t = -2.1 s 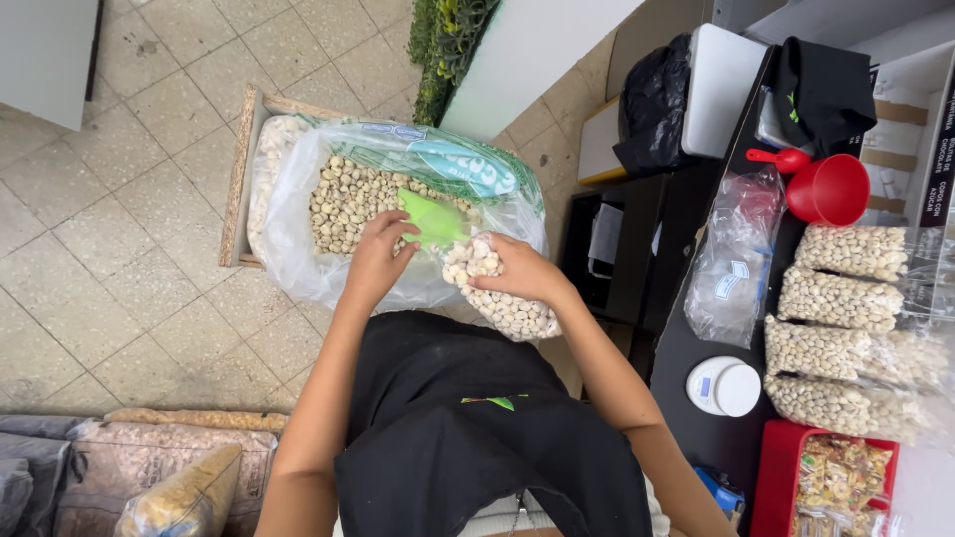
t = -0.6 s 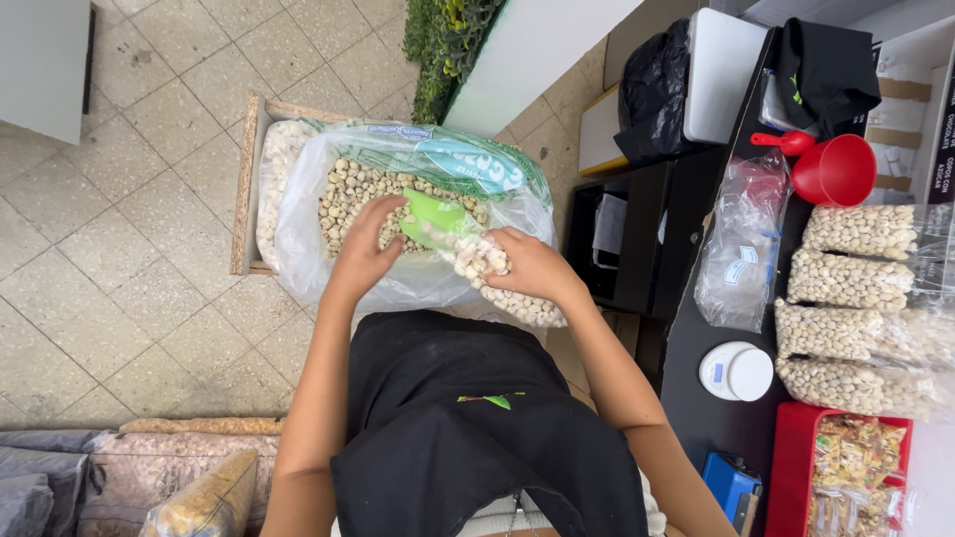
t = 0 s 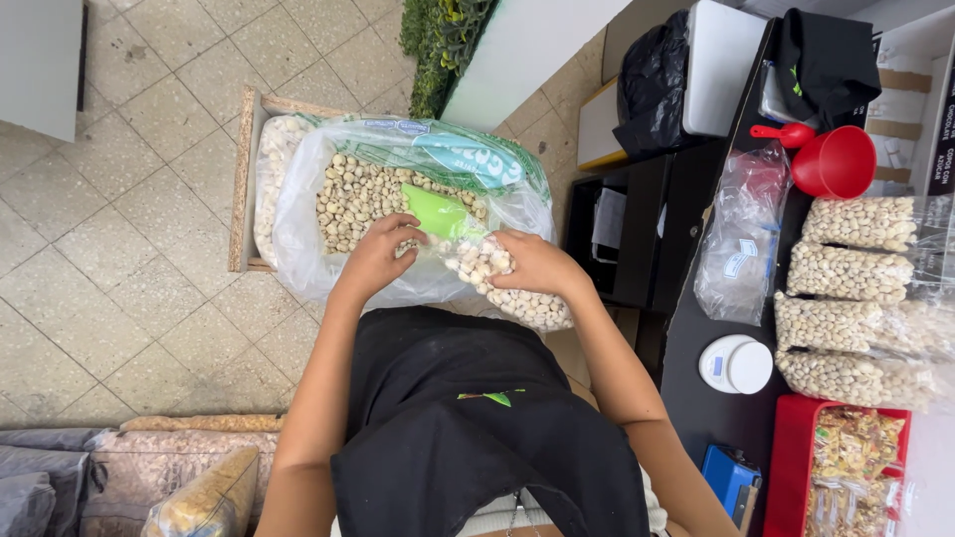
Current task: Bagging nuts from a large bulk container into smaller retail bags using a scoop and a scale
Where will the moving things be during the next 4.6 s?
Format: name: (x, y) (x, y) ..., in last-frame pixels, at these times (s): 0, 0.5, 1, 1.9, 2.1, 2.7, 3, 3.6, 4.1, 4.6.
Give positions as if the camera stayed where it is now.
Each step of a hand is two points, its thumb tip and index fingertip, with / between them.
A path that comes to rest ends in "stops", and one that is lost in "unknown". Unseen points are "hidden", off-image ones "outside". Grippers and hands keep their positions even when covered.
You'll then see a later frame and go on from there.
clear bag of pale nuts: (510, 286) (507, 286) (506, 286) (509, 291) (508, 284) (509, 285) (509, 286) (513, 286) (553, 281) (695, 329)
left hand: (414, 253)/(423, 242) (405, 262)/(440, 251) (401, 254)/(436, 243) (412, 257)/(427, 235) (432, 263)/(447, 243) (414, 245)/(437, 226) (414, 247)/(447, 238) (419, 243)/(445, 236) (505, 219)/(518, 224) (769, 337)/(788, 335)
right hand: (492, 283)/(490, 242) (488, 286)/(486, 244) (491, 284)/(489, 241) (495, 286)/(492, 242) (493, 282)/(489, 238) (497, 284)/(493, 240) (497, 285)/(492, 240) (503, 285)/(499, 240) (544, 295)/(551, 248) (658, 347)/(710, 313)

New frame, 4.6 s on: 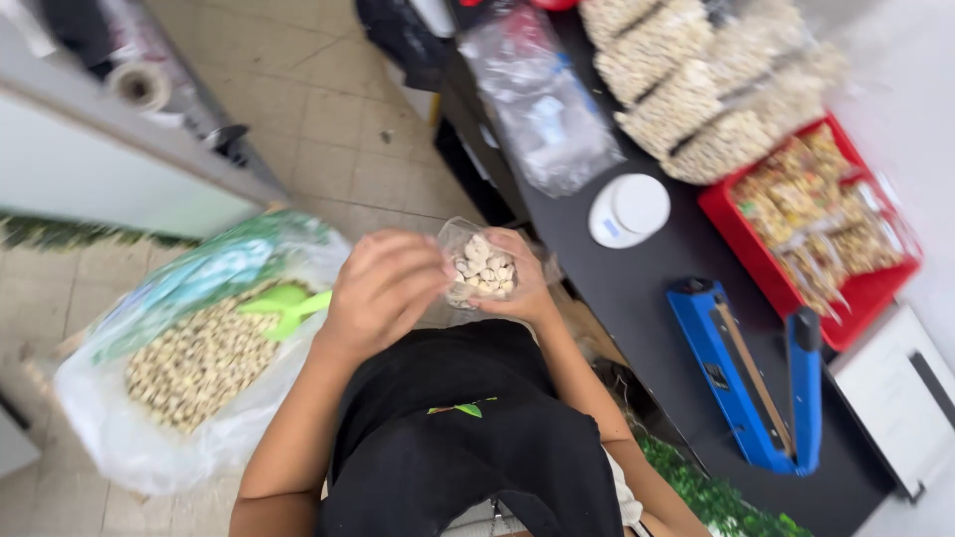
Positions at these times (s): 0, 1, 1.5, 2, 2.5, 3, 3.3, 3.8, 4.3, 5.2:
clear bag of pale nuts: (482, 268) (682, 229) (697, 194) (704, 194) (682, 205) (682, 203) (673, 199) stops
green plastic scoop: (284, 309) (284, 309) (284, 309) (284, 309) (284, 309) (284, 309) (284, 309) (284, 309) (284, 309) (236, 327)
left hand: (447, 285)/(454, 273) (643, 255)/(674, 188) (656, 222)/(691, 160) (649, 221)/(687, 156) (596, 177)/(596, 140) (581, 183)/(580, 154) (566, 190)/(563, 166) (457, 280)/(455, 259) (348, 350)/(334, 330) (232, 440)/(212, 411)
right hand: (467, 308)/(489, 240) (649, 263)/(706, 215) (653, 228)/(717, 190) (667, 239)/(739, 207) (690, 277)/(718, 263) (674, 271)/(686, 260) (651, 279)/(654, 261) (541, 292)/(532, 276) (389, 309)/(372, 302) (288, 329)/(268, 312)

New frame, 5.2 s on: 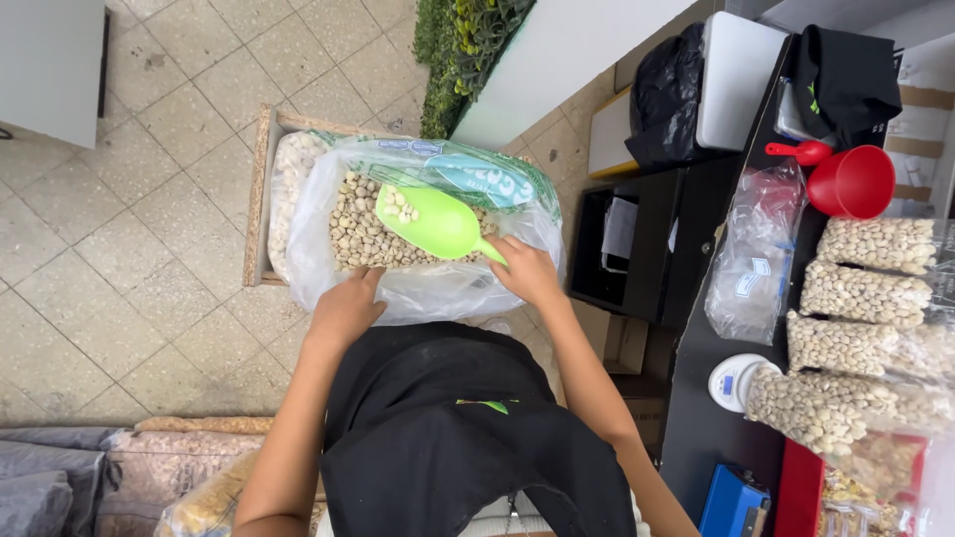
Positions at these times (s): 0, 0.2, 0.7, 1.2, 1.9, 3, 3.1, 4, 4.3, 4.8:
clear bag of pale nuts: (809, 409) (809, 409) (809, 409) (809, 409) (809, 409) (809, 409) (809, 409) (868, 438) (908, 452) (952, 464)
green plastic scoop: (436, 222) (453, 237) (480, 253) (488, 259) (558, 288) outside outside outside outside outside
left hand: (383, 308)/(380, 272) (381, 304)/(380, 273) (385, 298)/(387, 269) (390, 294)/(391, 266) (460, 280)/(463, 255) (928, 455)/outside (937, 453)/outside (935, 459)/(937, 459) (949, 462)/outside (916, 464)/outside
right hand: (490, 264)/(483, 238) (508, 288)/(501, 260) (524, 311)/(521, 282) (535, 317)/(532, 289) (596, 359)/(604, 339) outside outside outside outside outside

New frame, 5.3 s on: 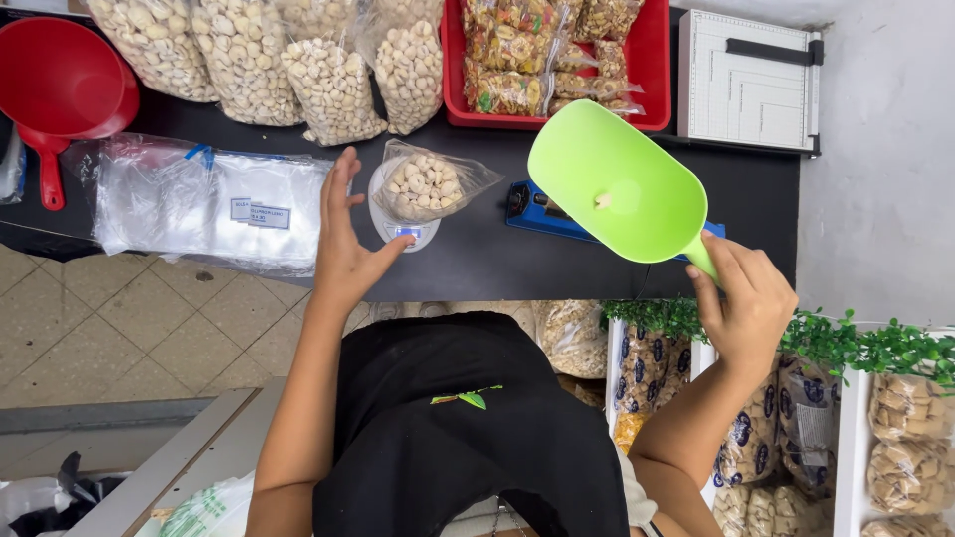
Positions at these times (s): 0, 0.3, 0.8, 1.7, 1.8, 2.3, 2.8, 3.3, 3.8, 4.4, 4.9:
green plastic scoop: (622, 183) (610, 176) (604, 175) (542, 144) (535, 141) (636, 105) (601, 268) (335, 385) outside outside outside
left hand: (412, 233)/(340, 162) (430, 237)/(391, 166) (417, 217)/(385, 166) (424, 222)/(396, 170) (426, 222)/(400, 170) (376, 229)/(314, 172) (341, 291)/(331, 266) (469, 364)/(449, 326) outside/(288, 536) outside unknown
right hand: (695, 259)/(704, 237) (688, 247)/(695, 223) (682, 247)/(691, 223) (674, 136)/(655, 150) (662, 136)/(649, 148) (756, 186)/(768, 152) (649, 316)/(653, 293) (445, 376)/(422, 360) (464, 255)/(460, 254) (439, 183)/(426, 157) (450, 163)/(438, 146)

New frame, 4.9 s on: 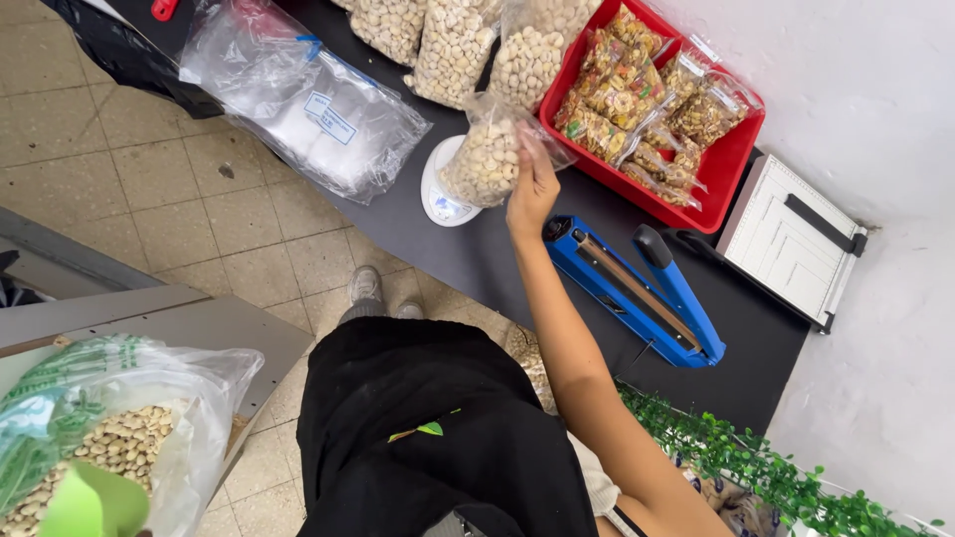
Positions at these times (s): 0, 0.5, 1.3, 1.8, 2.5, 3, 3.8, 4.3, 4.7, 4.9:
clear bag of pale nuts: (489, 160) (498, 145) (425, 64) outside outside stops
empty clear plastic bag: hidden hidden hidden hidden hidden hidden hidden (320, 114) (246, 52) (242, 48)
white digital scale: (449, 185) (449, 185) (449, 185) (449, 185) (449, 185) (449, 185) (449, 185) (449, 185) (460, 187) (472, 200)
right hand: (520, 149)/(518, 131) (494, 150)/(550, 106) (391, 82)/(459, 11) outside (351, 73)/(350, 60) (344, 173)/(358, 176) (321, 140)/(322, 111) (351, 151)/(346, 118) (427, 182)/(433, 141) (441, 193)/(446, 152)

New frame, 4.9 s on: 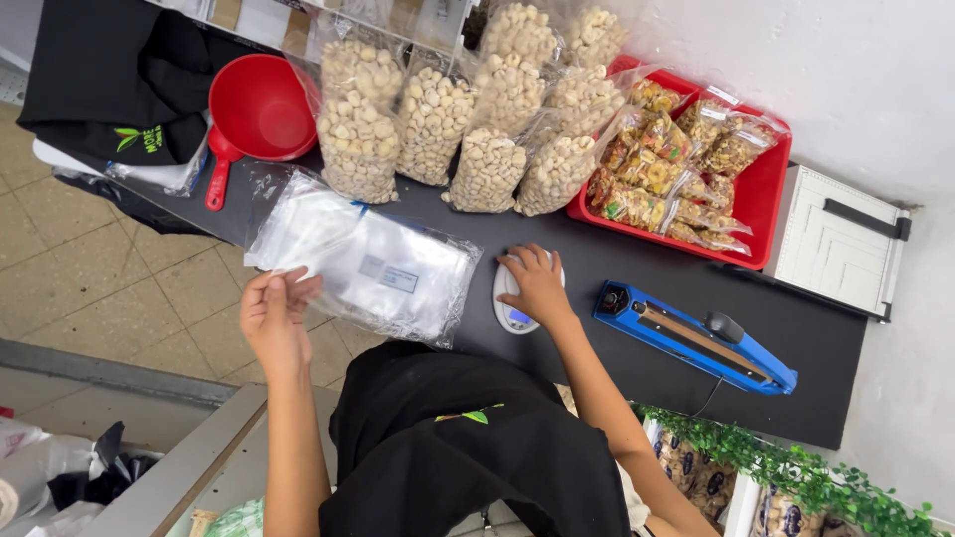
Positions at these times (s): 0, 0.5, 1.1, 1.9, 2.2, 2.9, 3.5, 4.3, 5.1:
empty clear plastic bag: (316, 251) (364, 287) (470, 387) outside outside outside outside outside outside
white digital scale: (527, 291) (551, 305) (551, 305) (551, 305) (551, 305) hidden hidden hidden hidden
left hand: (274, 278)/(280, 275) (351, 293)/(354, 291) (439, 432)/(456, 413) outside outside outside outside outside outside
right hand: (501, 300)/(498, 260) (482, 299)/(476, 279) (505, 378)/(504, 373) outside outside outside outside outside outside

